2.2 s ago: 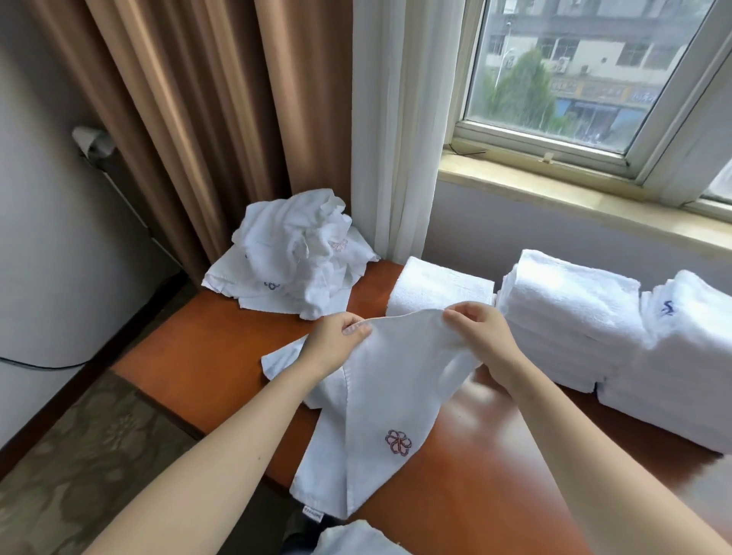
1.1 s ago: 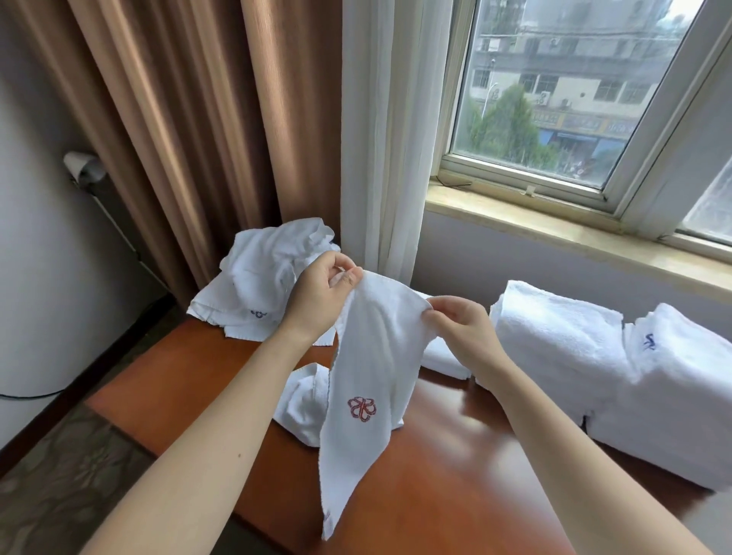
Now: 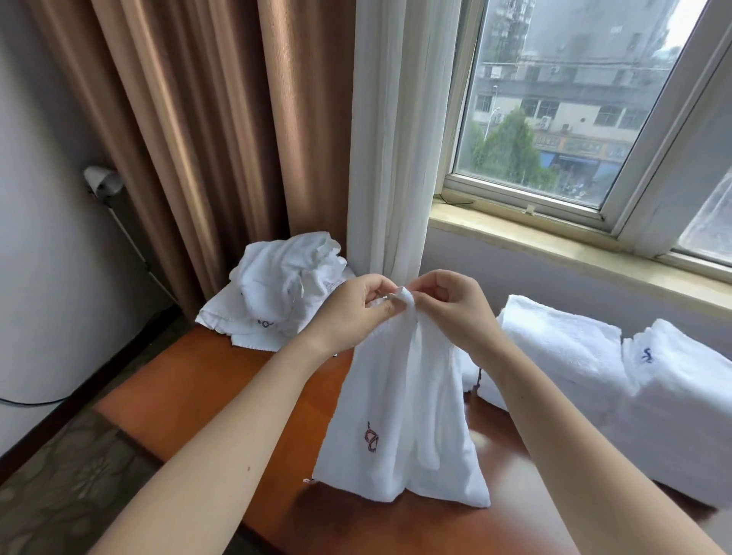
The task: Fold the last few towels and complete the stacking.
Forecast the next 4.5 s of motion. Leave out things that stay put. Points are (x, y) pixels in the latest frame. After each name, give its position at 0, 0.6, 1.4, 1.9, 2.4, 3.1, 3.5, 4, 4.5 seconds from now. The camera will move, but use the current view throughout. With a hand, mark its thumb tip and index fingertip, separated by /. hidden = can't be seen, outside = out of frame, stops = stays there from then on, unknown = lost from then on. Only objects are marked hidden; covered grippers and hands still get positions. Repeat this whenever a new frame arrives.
white towel with red flower: (403, 406) (383, 396) (381, 393) (378, 395) (383, 430) (379, 426) (382, 390) (411, 366) (416, 388)
left hand: (412, 296)/(403, 298) (347, 295)/(344, 278) (340, 289)/(333, 291) (357, 296)/(359, 286) (384, 339)/(380, 324) (370, 339)/(377, 336) (379, 281)/(390, 276) (388, 223)/(408, 231) (416, 260)/(421, 258)
right hand: (405, 294)/(405, 296) (426, 330)/(410, 326) (444, 342)/(440, 339) (418, 316)/(417, 306) (415, 340)/(388, 331) (379, 334)/(384, 335) (384, 285)/(389, 292) (402, 219)/(405, 220) (425, 251)/(416, 250)

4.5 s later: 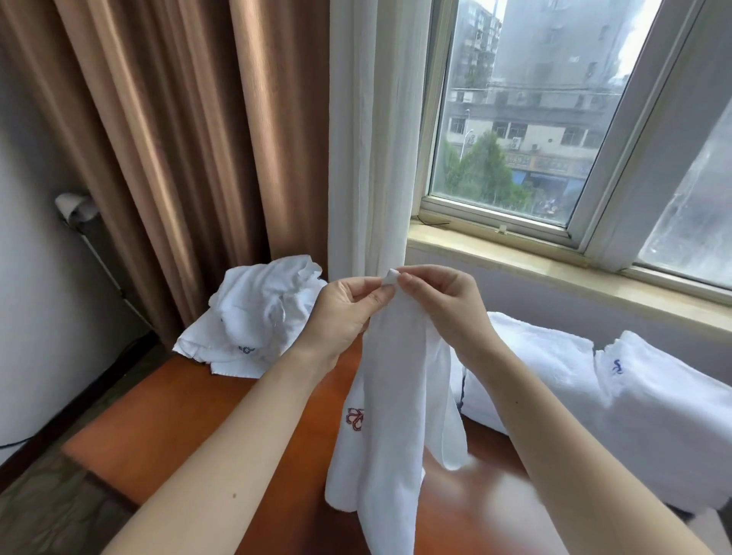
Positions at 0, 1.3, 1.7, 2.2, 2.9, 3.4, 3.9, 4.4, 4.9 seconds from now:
white towel with red flower: (397, 412) (361, 445) (353, 458) (356, 470) (340, 472) (320, 487) (340, 474) (357, 468) (355, 431)
left hand: (392, 286)/(398, 283) (332, 347)/(335, 351) (311, 381)/(314, 381) (314, 396)/(315, 396) (270, 383)/(273, 382) (226, 385)/(235, 394) (248, 336)/(253, 334) (228, 285)/(235, 286) (240, 275)/(252, 278)
right hand: (400, 277)/(392, 275) (394, 424)/(388, 420) (385, 467)/(377, 461) (382, 477)/(380, 471) (416, 497)/(416, 502) (424, 482)/(430, 485) (483, 444)/(484, 427) (525, 381)/(533, 381) (523, 358)/(513, 361)

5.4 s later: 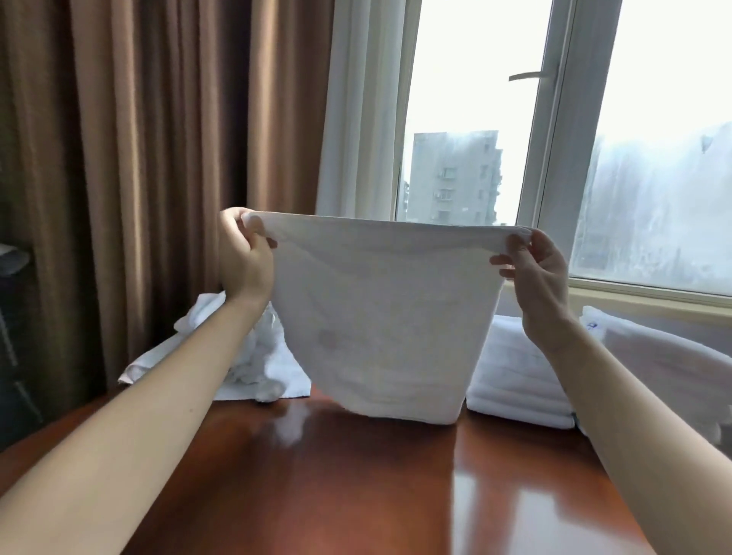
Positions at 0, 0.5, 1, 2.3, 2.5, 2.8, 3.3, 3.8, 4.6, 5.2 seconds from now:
white towel with red flower: (383, 318) (363, 457) (362, 474) (372, 468) (372, 467) (365, 462) (365, 458) (358, 462) (363, 469) (394, 514)
left hand: (247, 215)/(253, 220) (228, 367)/(231, 367) (257, 392)/(256, 393) (291, 391)/(287, 383) (297, 389)/(280, 384) (284, 396)/(279, 399) (268, 436)/(243, 419) (244, 455)/(256, 428) (345, 461)/(340, 471) (391, 488)/(392, 454)
right hand: (511, 235)/(507, 237) (495, 376)/(486, 391) (453, 403)/(451, 415) (450, 409)/(450, 409) (450, 411)/(455, 408) (451, 412)/(459, 416) (467, 452)/(480, 435) (458, 459)/(451, 453) (435, 469)/(418, 471) (431, 543)/outside

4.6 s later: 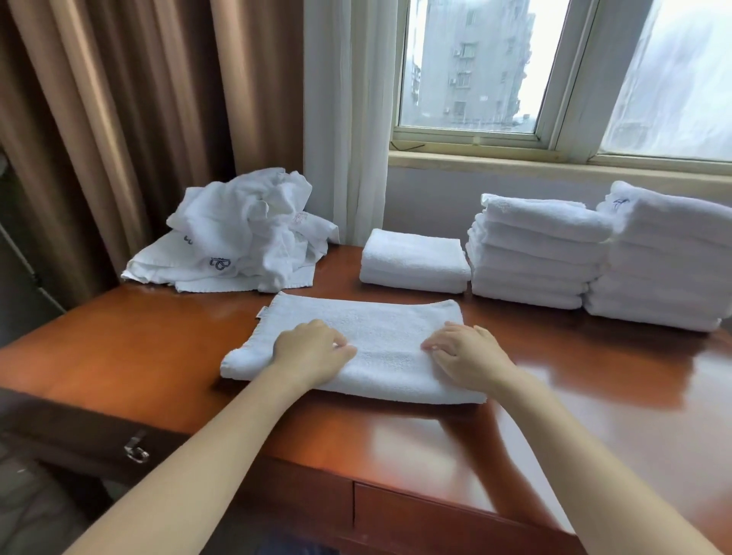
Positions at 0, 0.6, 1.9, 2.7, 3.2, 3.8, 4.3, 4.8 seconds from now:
white towel with red flower: (366, 347) (396, 383) (397, 379) (395, 388) (393, 393) (391, 387) (384, 359) (379, 336)
left hand: (348, 340)/(344, 350) (393, 362)/(395, 334) (363, 389)/(344, 401) (376, 428)/(341, 422) (324, 491)/(381, 419) (334, 388)/(344, 377) (322, 291)/(325, 311) (329, 273)/(308, 297)
right hand: (437, 346)/(420, 349) (430, 404)/(407, 427) (492, 430)/(480, 403) (476, 417)/(498, 353) (488, 448)/(462, 424) (483, 425)/(472, 400) (457, 325)/(452, 317) (431, 299)/(431, 290)

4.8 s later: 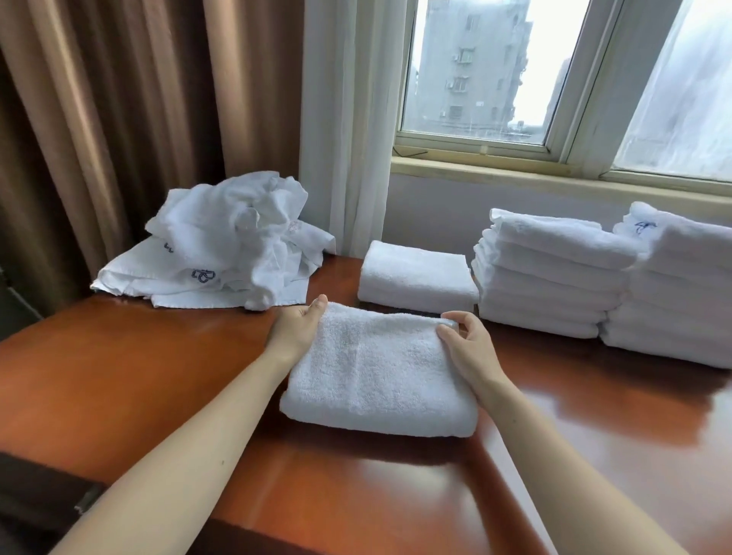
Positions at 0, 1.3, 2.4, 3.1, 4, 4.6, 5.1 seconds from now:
white towel with red flower: (380, 370) (382, 375) (384, 351) (388, 371) (382, 385) (405, 366) (507, 309)
left hand: (325, 296)/(301, 324) (334, 315)/(325, 320) (328, 324)/(322, 343) (338, 354)/(366, 333) (350, 395)/(334, 344) (370, 379)/(375, 311) (494, 306)/(513, 253)
right hand: (439, 328)/(439, 317) (434, 327)/(442, 333) (444, 356)/(450, 336) (444, 360)/(433, 351) (422, 408)/(433, 368) (481, 414)/(464, 365) (633, 370)/(616, 303)

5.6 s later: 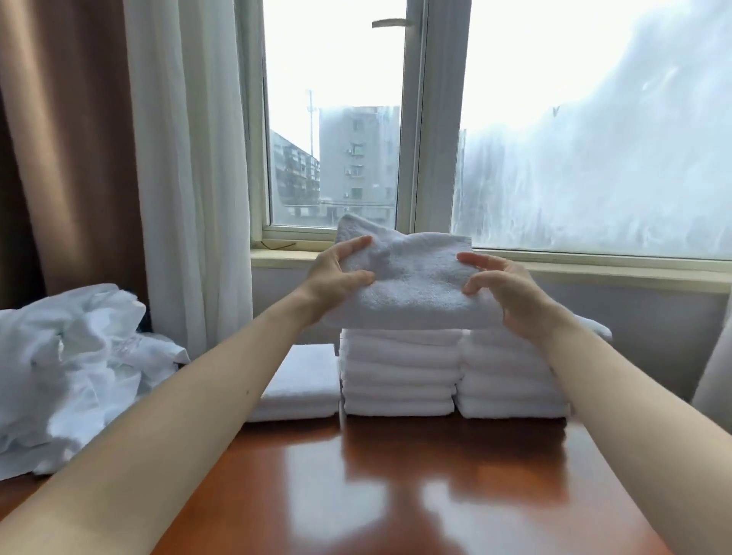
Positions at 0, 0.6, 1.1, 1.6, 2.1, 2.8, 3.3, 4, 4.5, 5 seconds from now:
white towel with red flower: (412, 284) (406, 288) (400, 308) (403, 304) (403, 293) stops
white towel with pink emblem: (74, 360) (74, 360) (74, 360) (74, 360) (74, 360) (74, 360) (74, 360) (97, 368) (81, 399) (119, 461)
left hand: (371, 276)/(371, 237) (375, 277)/(365, 251) (363, 293)/(358, 280) (372, 284)/(373, 289) (287, 380)/(287, 339) outside (11, 354)/(15, 330) (28, 328)/(30, 338) (1, 377)/outside (139, 484)/(153, 493)
right hand: (463, 295)/(452, 260) (451, 283)/(440, 274) (447, 294)/(436, 301) (437, 291)/(426, 295) (336, 364)/(320, 337) (116, 425)/(103, 393) (59, 352)/(47, 326) (76, 370)/(89, 343) (81, 381)/(58, 386) (178, 474)/(170, 518)

